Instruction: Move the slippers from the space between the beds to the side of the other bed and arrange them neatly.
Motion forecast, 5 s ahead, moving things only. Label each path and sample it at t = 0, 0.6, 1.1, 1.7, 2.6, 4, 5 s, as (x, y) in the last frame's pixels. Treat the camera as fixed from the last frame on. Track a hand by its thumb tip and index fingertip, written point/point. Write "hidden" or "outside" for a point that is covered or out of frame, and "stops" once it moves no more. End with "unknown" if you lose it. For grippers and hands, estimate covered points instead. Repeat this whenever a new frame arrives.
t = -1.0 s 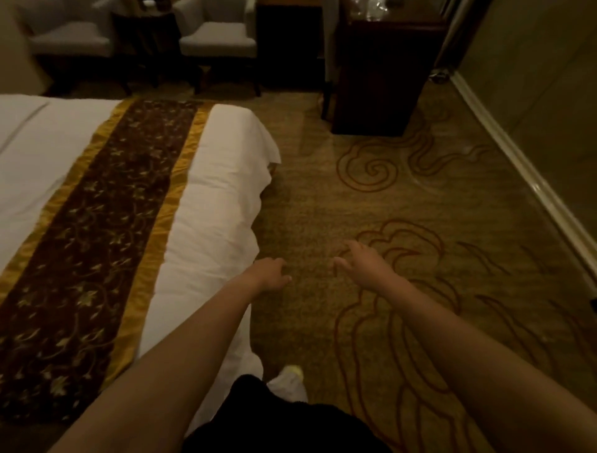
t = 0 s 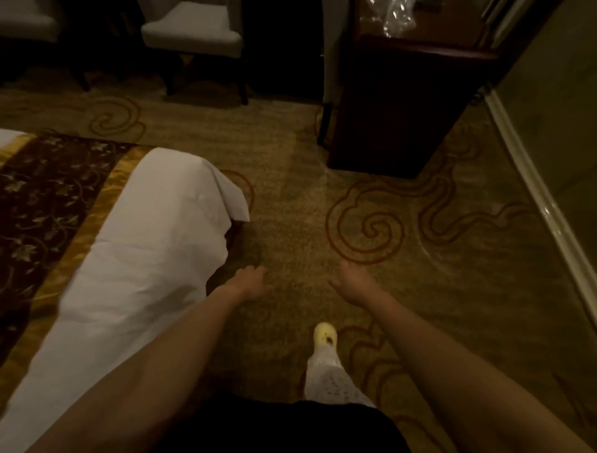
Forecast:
left hand: (271, 285)/(264, 269) (279, 172)/(269, 173) (248, 94)/(241, 99) (187, 52)/(181, 61) (70, 38)/(64, 49) (104, 130)/(108, 138) (124, 168)/(130, 175)
right hand: (327, 278)/(340, 268) (314, 155)/(321, 153) (281, 83)/(286, 84) (209, 33)/(211, 35) (72, 16)/(70, 19) (88, 134)/(87, 141) (117, 167)/(111, 172)

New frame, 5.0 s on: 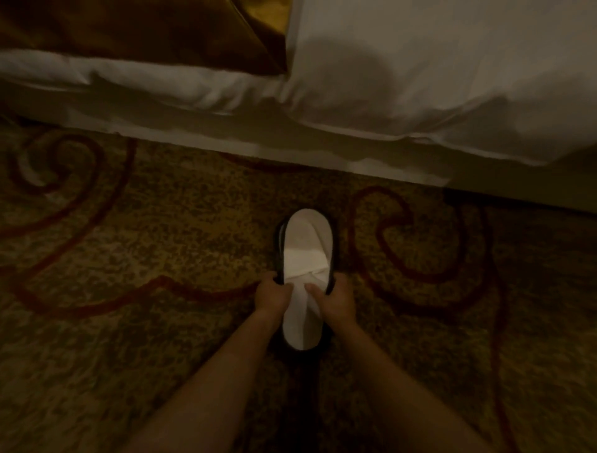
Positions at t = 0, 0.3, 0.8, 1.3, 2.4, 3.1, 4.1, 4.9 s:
white slipper with dark trim: (306, 277) (332, 262) (362, 260) (364, 262) (364, 262) (364, 262) (316, 243) (361, 257)
white slipper with dark trim: (282, 262) (305, 266) (308, 273) (293, 214) (293, 265) (294, 257) (297, 268) (297, 268)
left hand: (289, 283)/(276, 274) (301, 270)/(293, 267) (285, 269)/(280, 263) (248, 226)/(270, 231) (275, 262)/(266, 244) (272, 262)/(261, 243) (275, 209)/(268, 196) (341, 283)/(332, 261)
right hand: (307, 282)/(328, 275) (342, 263)/(355, 259) (363, 252)/(380, 246) (317, 228)/(312, 223) (308, 275)/(314, 263) (302, 269)/(308, 257) (331, 277)/(339, 222) (385, 264)/(384, 259)

